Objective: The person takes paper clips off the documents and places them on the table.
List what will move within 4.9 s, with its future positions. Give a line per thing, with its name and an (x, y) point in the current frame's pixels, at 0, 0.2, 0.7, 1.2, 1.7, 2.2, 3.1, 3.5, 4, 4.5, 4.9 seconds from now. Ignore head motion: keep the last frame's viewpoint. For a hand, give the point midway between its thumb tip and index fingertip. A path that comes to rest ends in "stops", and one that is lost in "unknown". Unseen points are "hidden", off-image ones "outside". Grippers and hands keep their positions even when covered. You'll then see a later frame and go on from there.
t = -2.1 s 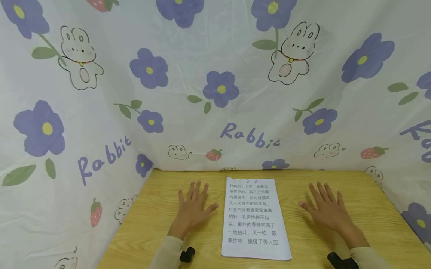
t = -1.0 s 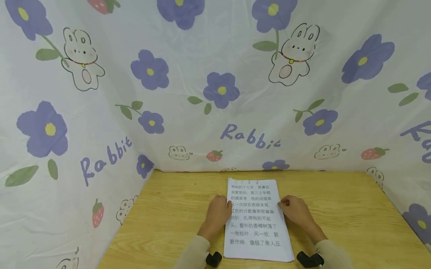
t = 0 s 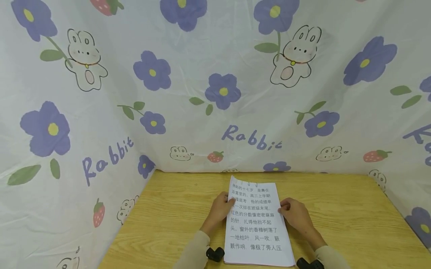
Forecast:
red paper clip: (257, 185) (258, 182) (263, 174) (264, 172) (265, 171) (266, 172) hidden hidden (271, 174) (273, 172) (275, 168)
green paper clip: (249, 184) (251, 180) (254, 174) (255, 172) (255, 171) (257, 172) (261, 173) stops
yellow paper clip: (242, 182) (244, 179) (245, 173) (246, 171) (247, 171) (248, 172) (252, 173) stops
yellow paper clip: (236, 180) (238, 177) (239, 173) (239, 171) (240, 171) (241, 172) (244, 173) stops
left hand: (228, 196) (228, 195) (230, 192) (230, 186) (231, 185) (232, 186) stops
right hand: (273, 205) (273, 205) (274, 196) (277, 195) (280, 188) (278, 169) (263, 171) (262, 172) (264, 173) (266, 171) (270, 167)

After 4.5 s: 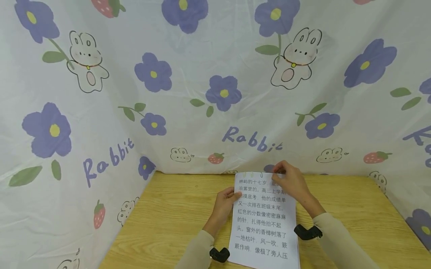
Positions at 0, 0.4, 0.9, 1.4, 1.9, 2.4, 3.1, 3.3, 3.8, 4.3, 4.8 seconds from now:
red paper clip: (273, 173) (276, 170) (280, 166) (290, 167) (304, 173) (315, 181) (326, 196) stops
right hand: (267, 172) (271, 169) (274, 165) (285, 164) (297, 170) (308, 177) (319, 191) (320, 191) (313, 185) (279, 167) (261, 166)

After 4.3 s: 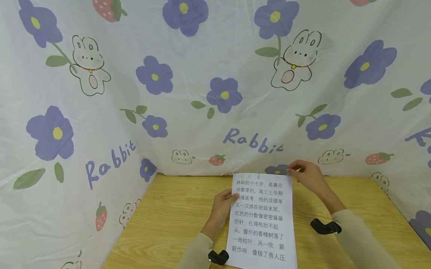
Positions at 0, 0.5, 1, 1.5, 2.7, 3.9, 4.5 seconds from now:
green paper clip: (259, 176) (261, 176) (262, 176) (263, 175) (265, 174) (276, 165) (302, 170)
right hand: (280, 169) (262, 167) (255, 175) (255, 176) (259, 174) (270, 164) (294, 167)

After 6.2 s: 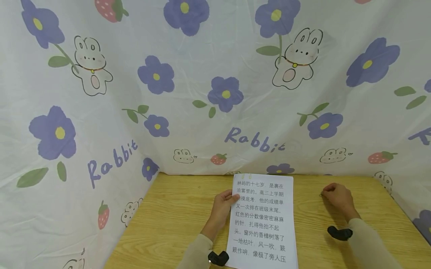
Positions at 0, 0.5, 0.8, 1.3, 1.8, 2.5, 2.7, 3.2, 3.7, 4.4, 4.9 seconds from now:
yellow paper clip: (250, 176) (250, 176) (251, 176) (251, 176) (251, 176) (252, 177) (252, 177) (252, 175) (253, 175) (255, 171) (258, 168)
right hand: (315, 189) (315, 189) (311, 185) (295, 173) (279, 167) (255, 170) (250, 172) (244, 175) (245, 175) (249, 172) (251, 166)

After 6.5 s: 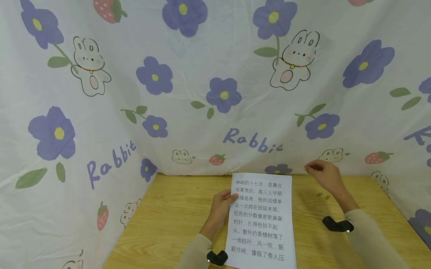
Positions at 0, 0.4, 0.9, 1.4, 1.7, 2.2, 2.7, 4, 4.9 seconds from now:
yellow paper clip: (305, 168) (321, 176) (333, 188) (337, 196) (337, 198) (337, 199) hidden (337, 200) (337, 200)
right hand: (297, 166) (312, 174) (326, 184) (331, 192) (330, 196) (330, 196) (323, 189) (250, 170) (238, 174)

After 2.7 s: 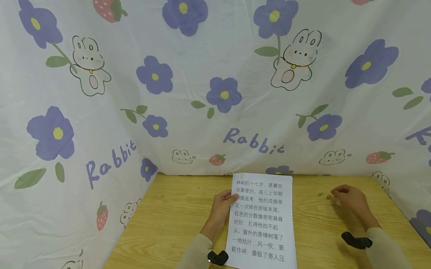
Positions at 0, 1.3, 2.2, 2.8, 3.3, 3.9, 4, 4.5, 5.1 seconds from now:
yellow paper clip: (242, 176) (244, 176) (246, 174) (247, 172) (250, 167) (261, 165) (264, 164) (289, 161) (320, 168)
right hand: (324, 189) (250, 170) (239, 174) (240, 172) (244, 166) (254, 163) (258, 163) (282, 160) (310, 166)

